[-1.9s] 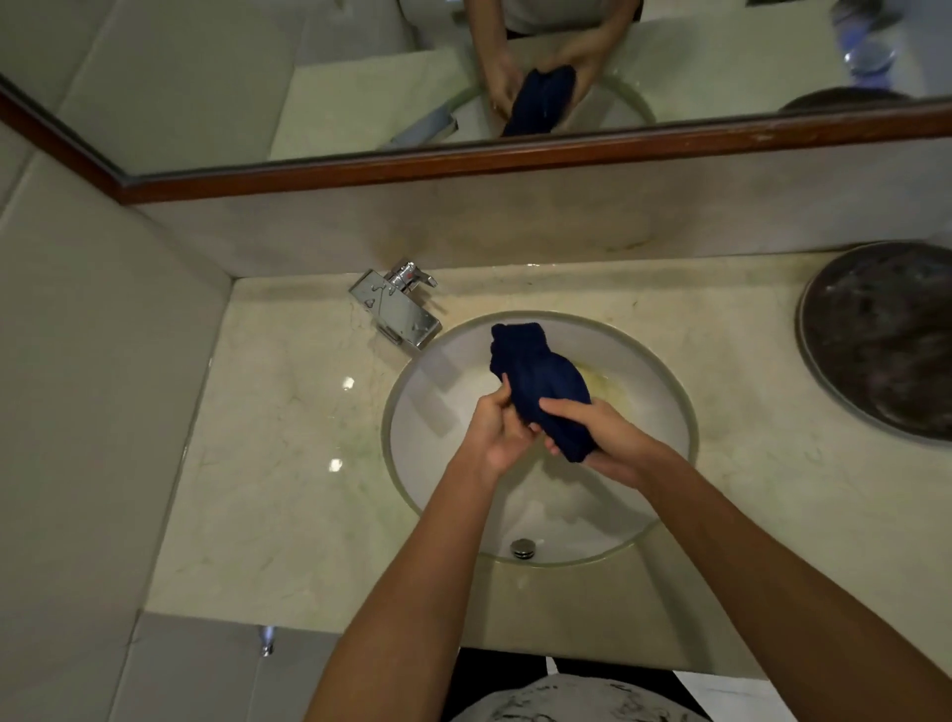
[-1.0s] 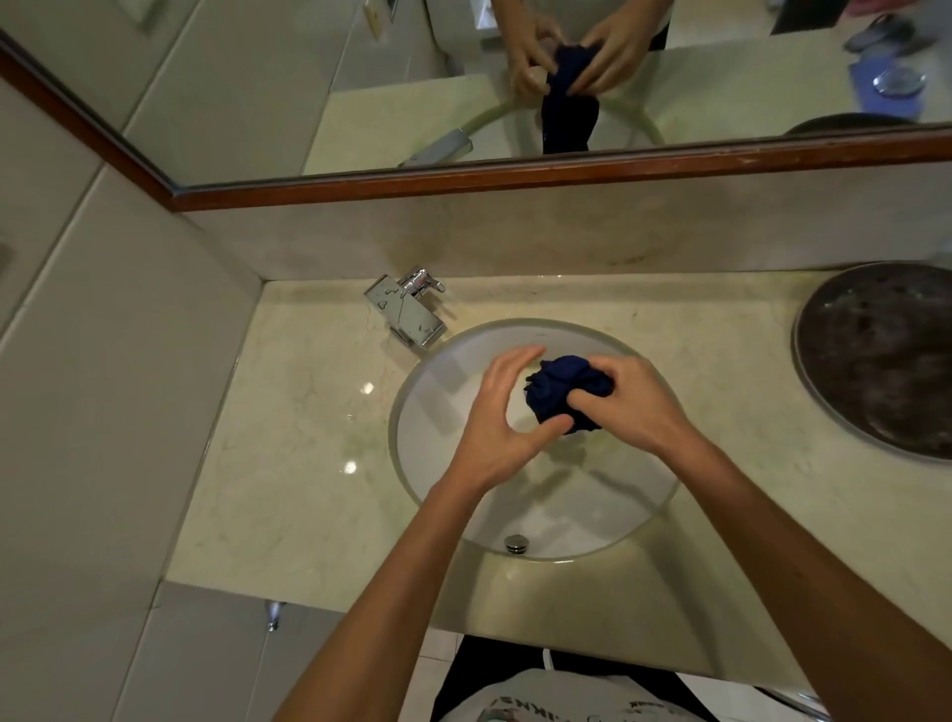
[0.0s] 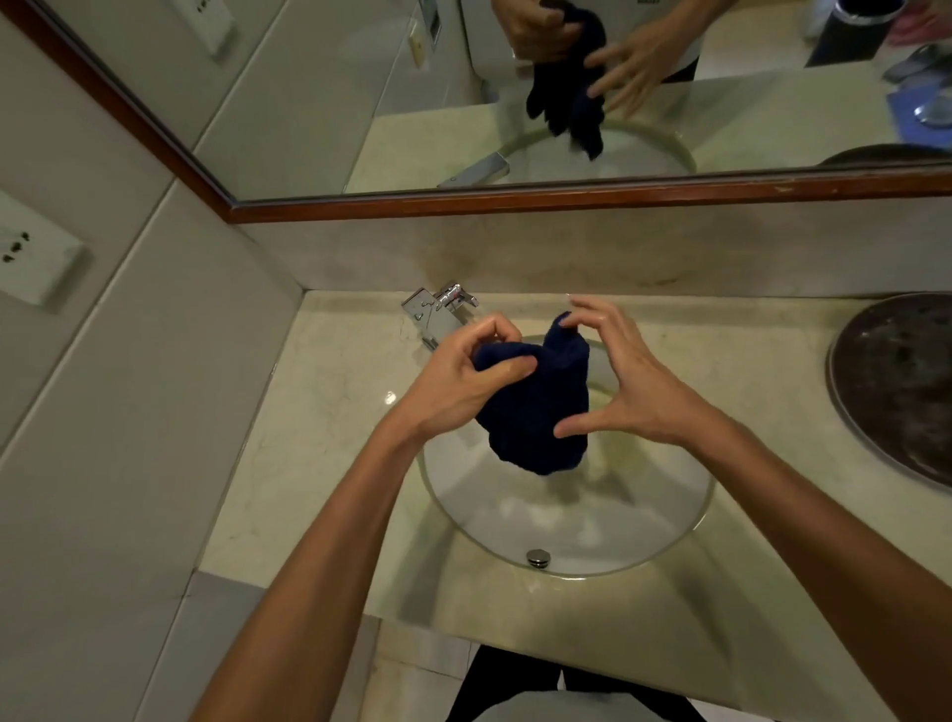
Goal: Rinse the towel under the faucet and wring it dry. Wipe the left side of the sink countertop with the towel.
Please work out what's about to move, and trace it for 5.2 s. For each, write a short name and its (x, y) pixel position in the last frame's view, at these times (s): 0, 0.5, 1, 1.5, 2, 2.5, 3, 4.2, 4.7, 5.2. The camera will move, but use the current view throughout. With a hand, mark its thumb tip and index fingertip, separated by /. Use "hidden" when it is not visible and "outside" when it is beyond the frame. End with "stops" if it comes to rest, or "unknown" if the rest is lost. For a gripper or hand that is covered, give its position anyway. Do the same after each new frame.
dark blue towel: (535, 402) (476, 398) (413, 430) (282, 356) (329, 325) (346, 333) (328, 367) (279, 539) (433, 564) (366, 561)
left hand: (528, 361)/(512, 362) (403, 367)/(396, 387) (364, 440)/(357, 413) (230, 332)/(224, 305) (305, 323)/(306, 315) (352, 304)/(325, 290) (334, 340)/(310, 320) (292, 511)/(265, 482) (448, 535)/(406, 502) (375, 527)/(336, 502)
right hand: (551, 432)/(559, 326) (530, 375)/(522, 363) (450, 397)/(446, 385) (312, 331)/(315, 317) (393, 297)/(387, 282) (406, 308)/(410, 292) stops

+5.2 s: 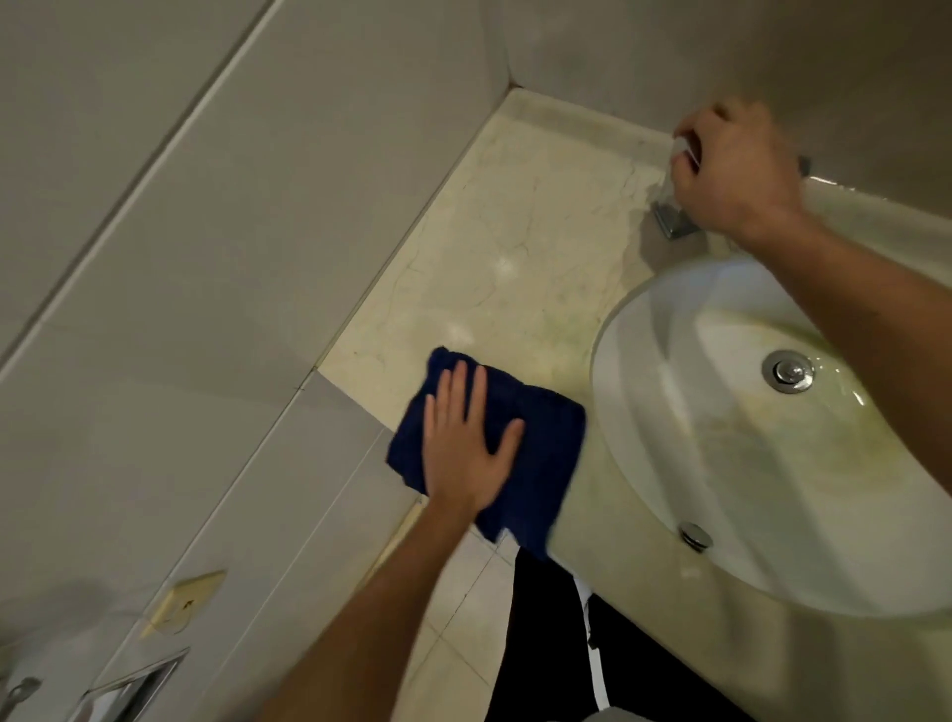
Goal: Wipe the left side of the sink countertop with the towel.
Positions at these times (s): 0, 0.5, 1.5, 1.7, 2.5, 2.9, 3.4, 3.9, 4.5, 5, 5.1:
dark blue towel: (491, 447) (503, 352) (577, 206) (565, 254) (578, 294) (598, 190) (555, 301) (626, 535) (576, 465) (545, 269) (546, 267)
left hand: (513, 416)/(476, 368) (540, 321)/(492, 274) (617, 176)/(590, 136) (611, 229)/(585, 182) (616, 262)/(595, 223) (638, 153)/(622, 124) (583, 266)/(560, 230) (659, 500)/(618, 443) (611, 422)/(580, 368) (561, 227)/(530, 196) (564, 225)/(531, 194)

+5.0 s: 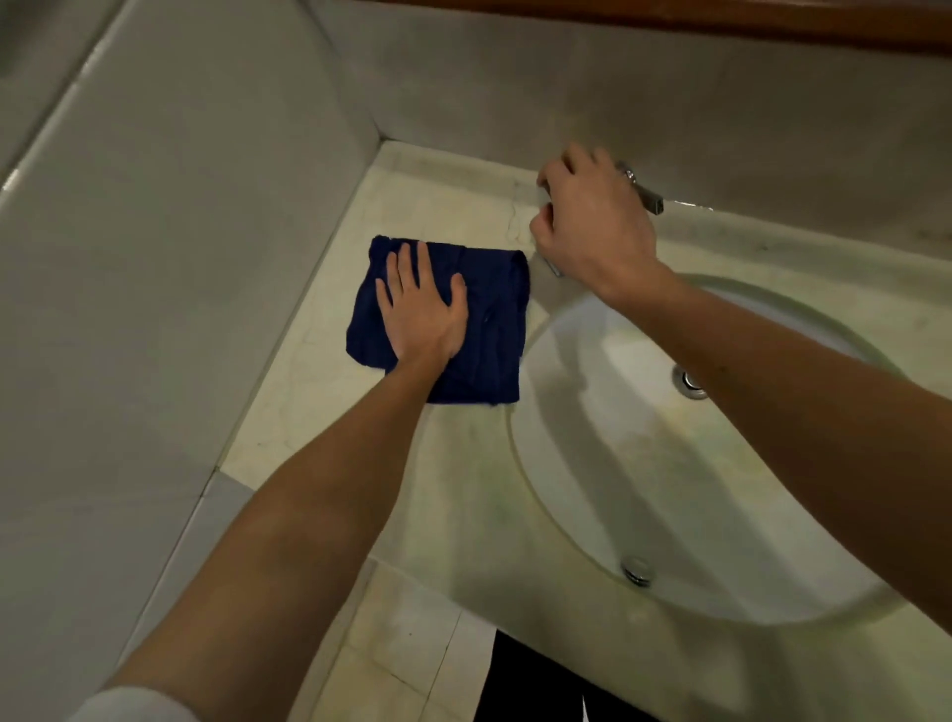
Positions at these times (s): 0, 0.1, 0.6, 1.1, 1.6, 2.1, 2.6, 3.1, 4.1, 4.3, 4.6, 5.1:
dark blue towel: (446, 320) (447, 318) (442, 331) (448, 251) (450, 275) (482, 191) (478, 192) (496, 188) (558, 183) (564, 183) (562, 179) (629, 198)
left hand: (453, 278)/(417, 250) (455, 276)/(418, 247) (443, 295)/(441, 271) (447, 226)/(432, 205) (479, 307)/(476, 260) (522, 206)/(523, 173) (556, 198)/(554, 189) (512, 205)/(508, 174) (531, 212)/(529, 175) (536, 196)/(538, 174) (541, 191)/(543, 173) (502, 227)/(509, 197)
right hand: (551, 203)/(554, 180) (550, 203)/(553, 179) (548, 207)/(552, 185) (550, 207)/(554, 189) (549, 204)/(553, 184) (546, 206)/(550, 188) (692, 168)/(686, 157) (603, 208)/(604, 177) (628, 234)/(639, 171) (607, 237)/(613, 180) (600, 212)/(601, 199) (657, 247)/(642, 197)

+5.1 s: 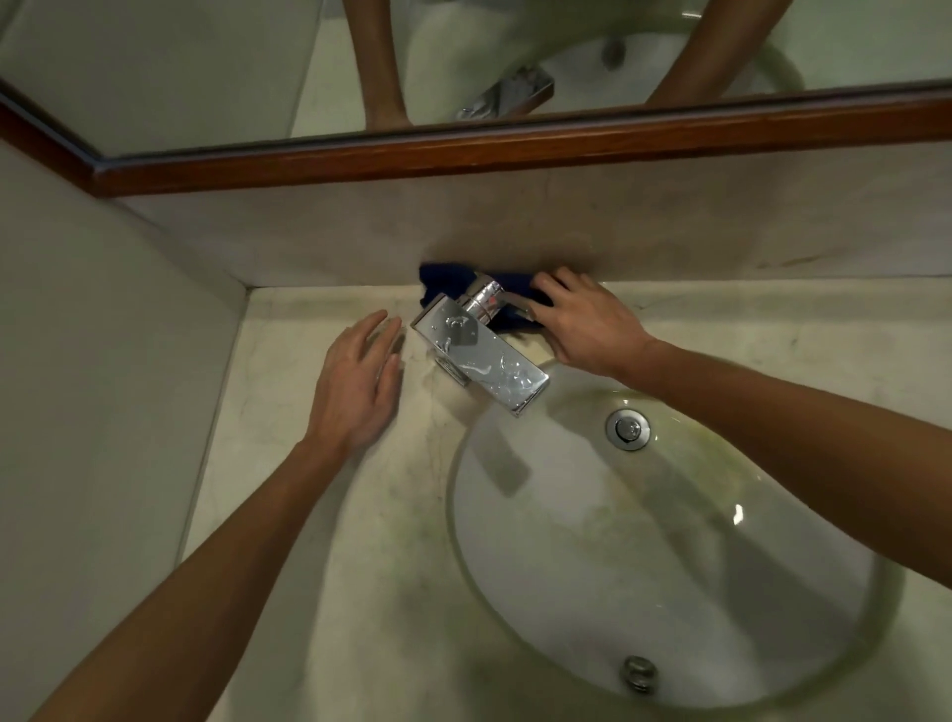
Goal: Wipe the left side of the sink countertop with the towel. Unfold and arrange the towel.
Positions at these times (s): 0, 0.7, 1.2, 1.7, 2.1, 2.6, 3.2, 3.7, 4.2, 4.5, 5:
dark blue towel: (506, 293) (552, 308) (583, 305) (704, 307) (880, 310) (660, 315) (569, 323) (482, 400) (654, 311) (737, 319) (716, 315)
left hand: (392, 354)/(392, 321) (441, 397)/(422, 358) (443, 399)/(426, 363) (438, 384)/(442, 383) (433, 384)/(432, 363) (427, 390)/(423, 365) (417, 383)/(421, 361) (408, 377)/(420, 362) (421, 374)/(427, 370) (439, 385)/(443, 369) (585, 482)/(590, 468)
right hand: (547, 330)/(517, 290) (592, 341)/(581, 295) (520, 323)/(510, 294) (688, 320)/(667, 284) (860, 323)/(839, 283) (639, 338)/(608, 310) (537, 377)/(522, 364) (442, 468)/(434, 459) (629, 324)/(604, 292) (719, 336)/(699, 288) (792, 341)/(781, 296)

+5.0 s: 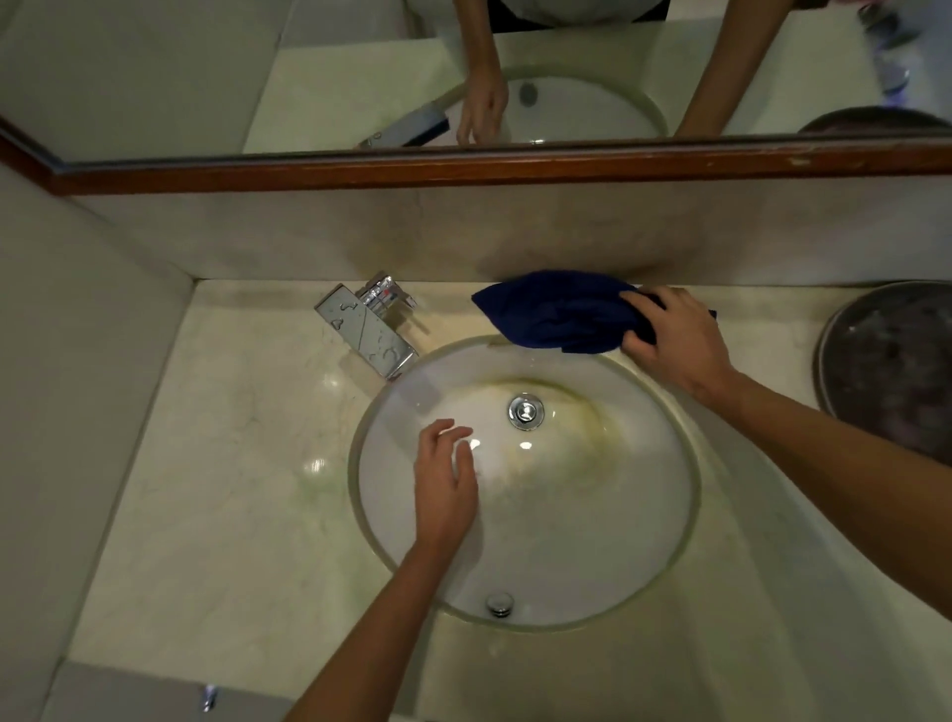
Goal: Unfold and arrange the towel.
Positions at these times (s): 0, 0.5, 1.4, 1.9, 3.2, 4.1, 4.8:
dark blue towel: (577, 311) (579, 329) (590, 337) (628, 350) (586, 289) (522, 314) (503, 323)
left hand: (459, 442)/(469, 434) (533, 371)/(540, 395) (522, 307)/(518, 324) (613, 378)/(617, 359) (542, 263)/(555, 247) (496, 226)/(501, 244) (421, 243)/(454, 252)
right hand: (630, 332)/(627, 297) (621, 354)/(622, 322) (624, 356)/(656, 354) (668, 364)/(658, 337) (636, 230)/(611, 248) (571, 297)/(564, 254) (539, 376)/(499, 381)

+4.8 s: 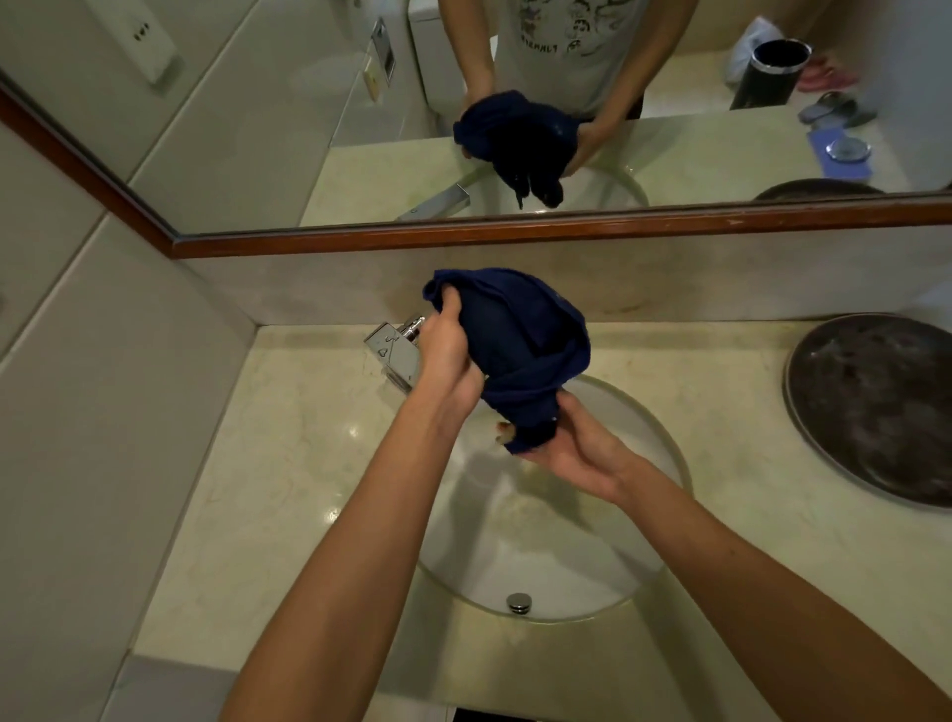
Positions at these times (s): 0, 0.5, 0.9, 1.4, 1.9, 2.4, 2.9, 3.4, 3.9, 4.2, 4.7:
dark blue towel: (518, 345) (556, 363) (579, 338) (571, 370) (549, 347) (564, 322) (564, 322) (541, 280) (497, 294) (523, 322) (537, 299)
left hand: (455, 285)/(479, 292) (488, 382)/(488, 393) (601, 362)/(563, 327) (567, 330)/(555, 329) (487, 256)/(500, 254) (461, 275)/(449, 301) (559, 175)/(545, 142) outside (441, 21)/outside outside/(294, 18) (264, 11)/(322, 69)
right hand: (547, 387)/(515, 396) (579, 325)/(578, 319) (568, 313)/(571, 305) (575, 310)/(564, 314) (629, 343)/(625, 361) (658, 215)/(618, 193) (528, 111)/(531, 135) (537, 199)/(519, 131) (567, 269)/(599, 280) (611, 237)/(645, 244) (674, 169)/(760, 160)

